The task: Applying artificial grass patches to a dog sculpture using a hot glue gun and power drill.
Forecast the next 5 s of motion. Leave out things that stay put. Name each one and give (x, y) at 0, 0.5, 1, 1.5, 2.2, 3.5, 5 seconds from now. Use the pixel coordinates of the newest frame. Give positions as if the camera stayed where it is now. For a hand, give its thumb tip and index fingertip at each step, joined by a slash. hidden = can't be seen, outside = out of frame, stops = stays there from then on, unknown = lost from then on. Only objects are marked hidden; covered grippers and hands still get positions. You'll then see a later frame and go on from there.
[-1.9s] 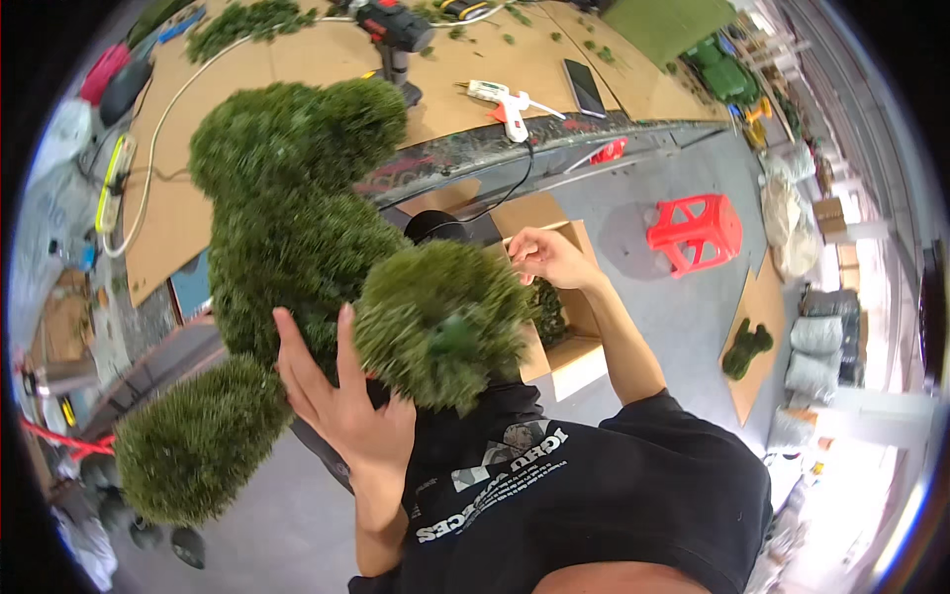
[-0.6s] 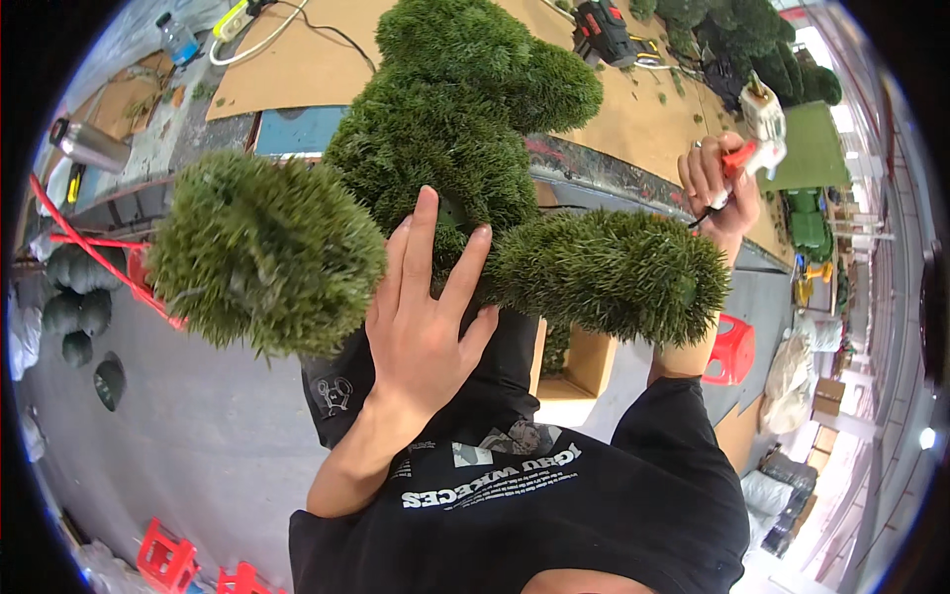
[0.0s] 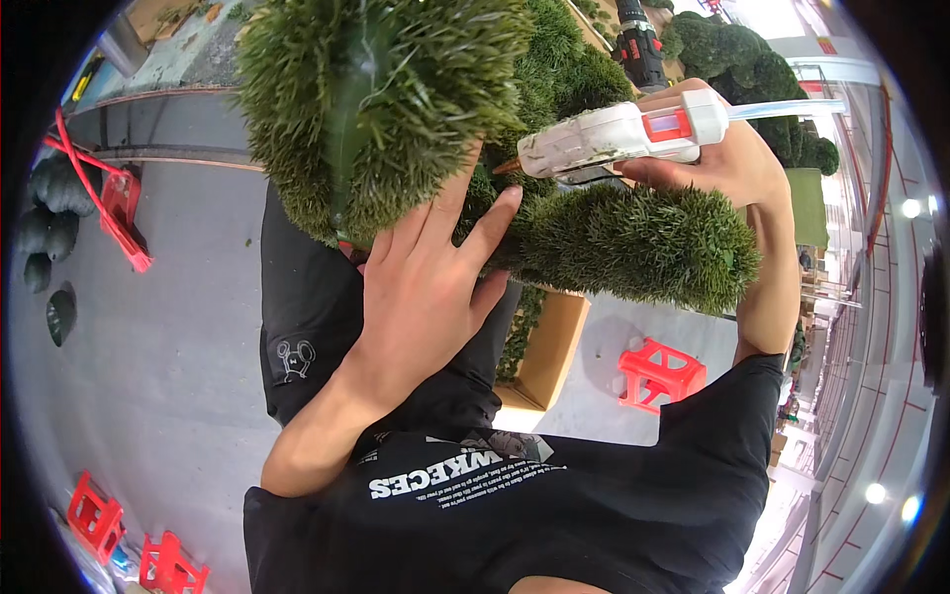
white hot glue gun: (631, 134) (605, 144) (606, 145) (605, 143) (608, 142) (616, 138) (729, 189)
right hand: (630, 171)/(623, 133) (621, 175)/(615, 131) (619, 176)/(618, 137) (622, 169)/(621, 134) (626, 175)/(623, 138) (623, 172)/(624, 137) (701, 203)/(692, 202)

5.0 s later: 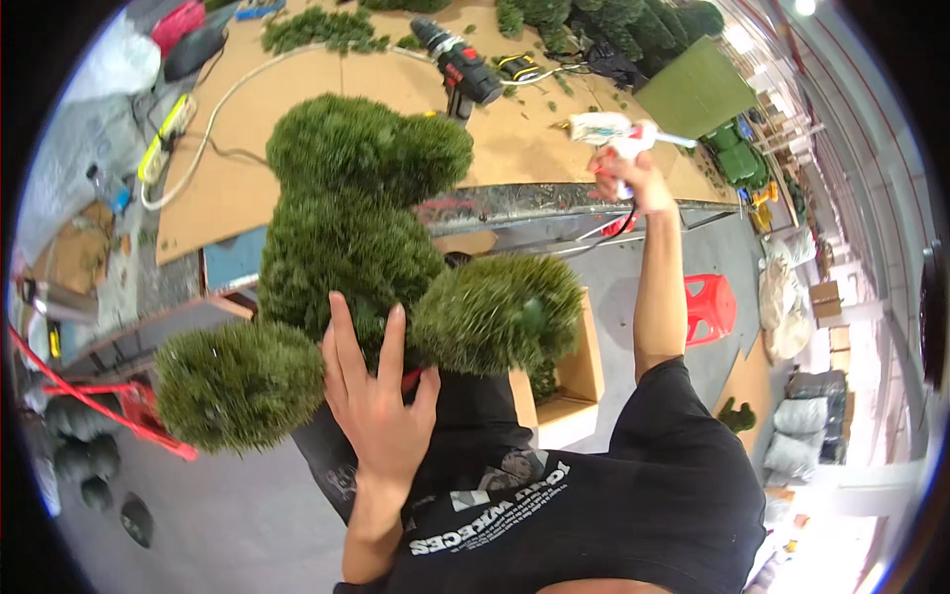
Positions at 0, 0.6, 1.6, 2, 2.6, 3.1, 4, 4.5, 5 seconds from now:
grass-covered dog sculpture: (353, 260) (351, 254) (353, 248) (356, 256) (343, 259) (353, 271) (367, 268) (380, 253) (391, 250)
white hot glue gun: (616, 135) (559, 174) stops
small artificial grass tuft: hidden hidden (570, 132) (508, 175) (376, 289) hidden hidden hidden hidden
left hand: (419, 372)/(402, 310) (405, 373)/(365, 329) (412, 367)/(392, 314) (424, 366)/(403, 304) (430, 366)/(405, 298) (433, 363)/(408, 301) (435, 365)/(410, 302) (436, 375)/(417, 306) (439, 377)/(420, 309)
right hand: (600, 164)/(595, 166) (538, 136)/(548, 133) (586, 137)/(566, 117) (521, 187)/(496, 165) (389, 291)/(370, 280) (387, 277)/(373, 264) (405, 271)/(382, 267) (400, 274)/(382, 287) (405, 276)/(383, 292)

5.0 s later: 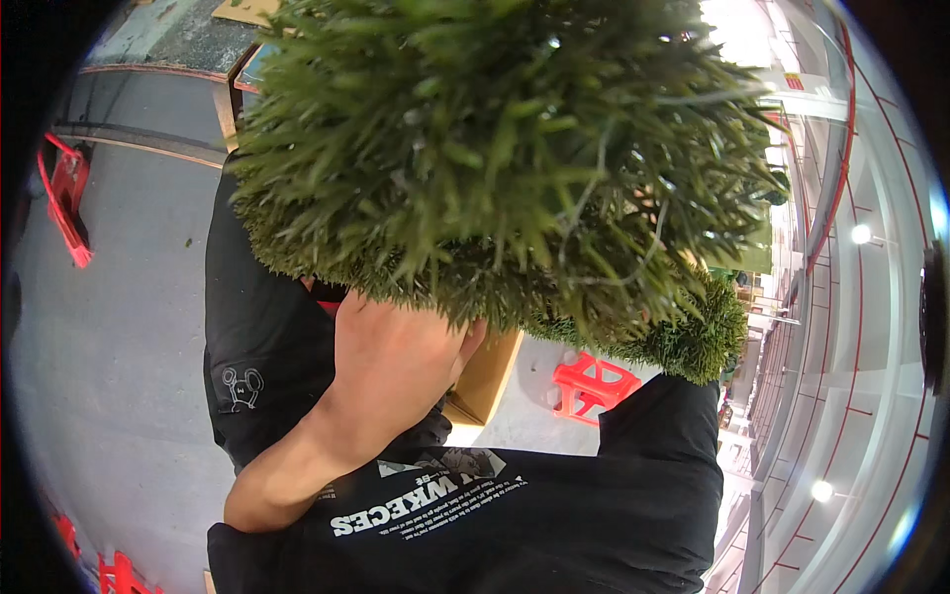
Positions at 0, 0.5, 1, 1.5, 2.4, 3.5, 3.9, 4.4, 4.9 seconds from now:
grass-covered dog sculpture: (490, 178) (479, 178) (493, 184) (495, 186) (488, 194) (467, 153) (469, 147) (450, 142) (469, 171)
left hand: (442, 331)/(482, 253) (440, 334)/(471, 258) (440, 342)/(467, 268) (439, 340)/(465, 263) (419, 353)/(448, 279) (431, 318)/(464, 236) (433, 320)/(470, 240) (421, 350)/(451, 278) unknown
right hand: (524, 215)/(508, 214) (518, 219)/(503, 214) (522, 223)/(507, 221) (509, 210)/(502, 201) (499, 212)/(494, 200) (485, 220)/(535, 191) (489, 217)/(530, 191) (474, 215)/(515, 190) (624, 241)/(598, 253)

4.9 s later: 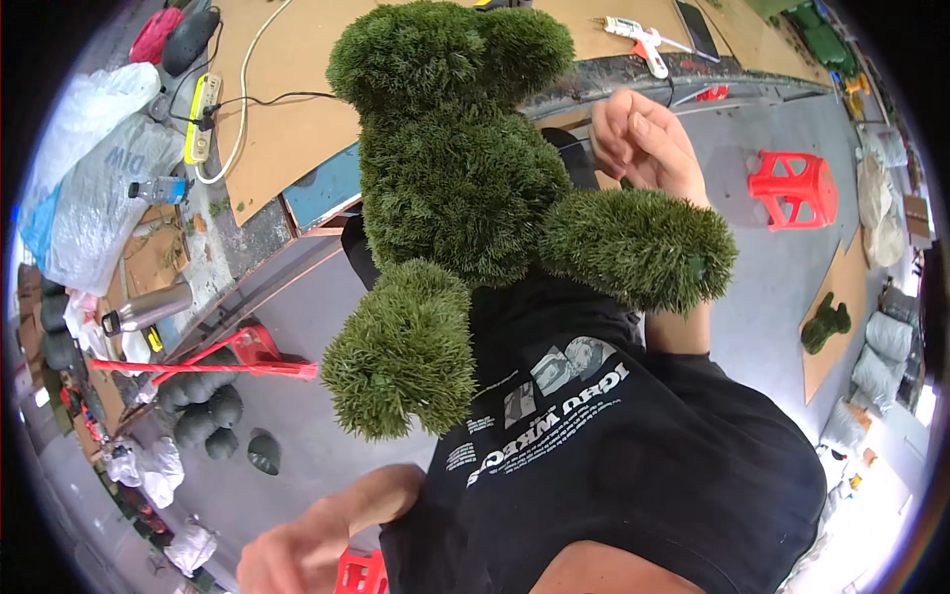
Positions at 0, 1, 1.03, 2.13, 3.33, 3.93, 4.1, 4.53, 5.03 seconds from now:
grass-covered dog sculpture: (453, 193) (470, 198) (475, 194) (465, 239) (475, 215) (481, 218) (478, 215) (467, 191) (458, 190)
left hand: outside (310, 376)/(331, 276) (330, 361)/(354, 281) (318, 477)/(389, 419) (303, 452)/(388, 388) (511, 301)/(540, 253) (503, 276)/(527, 235) (488, 243)/(504, 205) (485, 242)/(501, 199)
right hand: (619, 121)/(615, 142) (681, 212)/(606, 226) (686, 220)/(611, 234) (574, 290)/(559, 284) (553, 253)/(562, 150) (551, 247)/(549, 153) (549, 245)/(548, 152) (554, 241)/(545, 216) (551, 214)/(549, 201)

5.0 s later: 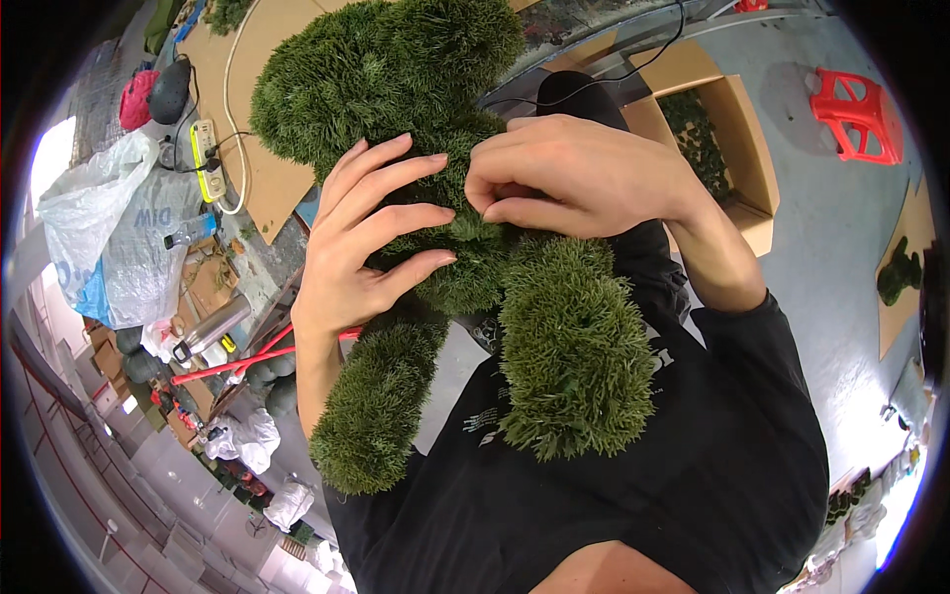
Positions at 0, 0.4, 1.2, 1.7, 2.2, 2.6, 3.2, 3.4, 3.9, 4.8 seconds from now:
grass-covered dog sculpture: (423, 193) (438, 180) (426, 171) (418, 181) (422, 179) (420, 177) (416, 190) (428, 186) (415, 211) (404, 214)
small artificial grass tuft: (473, 220) (515, 156) (405, 216) (395, 246) (386, 277) (366, 257) (437, 337) (453, 354) (481, 384) (497, 297)
left hand: (443, 256)/(443, 214) (442, 251)/(438, 200) (415, 233)/(399, 199) (435, 309)/(435, 284) (393, 281)/(371, 256) (370, 266)/(341, 235) (307, 416)/(303, 396) (399, 407)/(404, 395) (488, 388)/(493, 375) (494, 289)/(478, 270)
right hand: (500, 220)/(499, 202) (527, 152)/(517, 152) (479, 209)/(506, 165) (504, 209)/(514, 173) (503, 210)/(517, 170) (507, 206)/(514, 170) (514, 199)/(518, 171) (506, 199)/(513, 174) (502, 197)/(505, 187) (496, 194)/(508, 178)

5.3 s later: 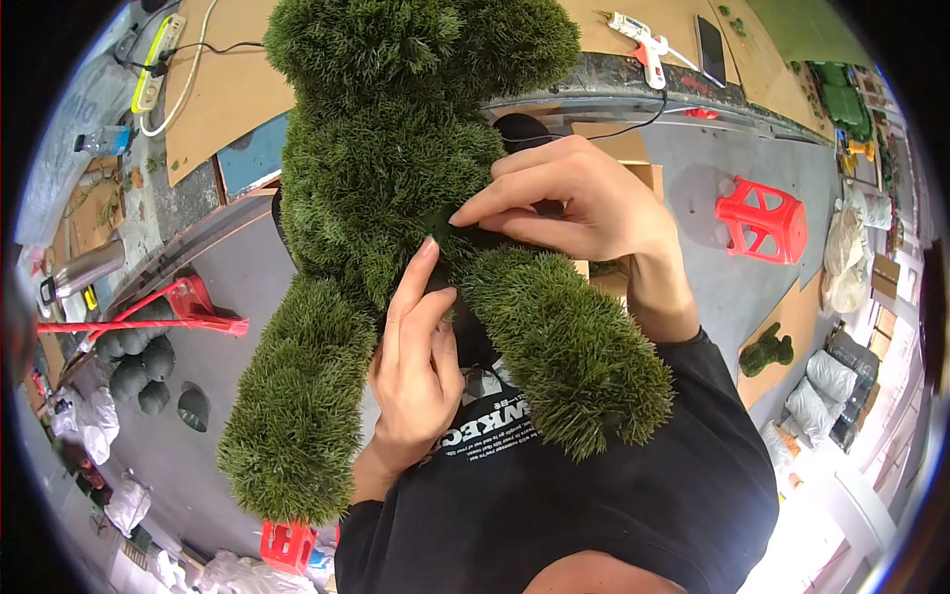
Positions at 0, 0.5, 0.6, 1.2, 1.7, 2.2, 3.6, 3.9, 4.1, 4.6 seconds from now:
grass-covered dog sculpture: (389, 186) (406, 190) (410, 188) (423, 177) (412, 185) stops
white hot glue gun: (643, 42) (643, 42) (643, 42) (652, 45) (644, 39) (709, 92) (566, 237) stops
left hand: (435, 317)/(449, 289) (458, 312)/(474, 285) (468, 307)/(482, 283) (449, 312)/(469, 281) (458, 302)/(475, 274) (458, 306)/(468, 280) stops
right hand: (502, 228)/(476, 217) (518, 241)/(481, 244) (518, 239)/(483, 241) (655, 79)/(662, 77) (624, 46)/(654, 61) (690, 108)/(669, 91) (596, 246)/(609, 216) stops

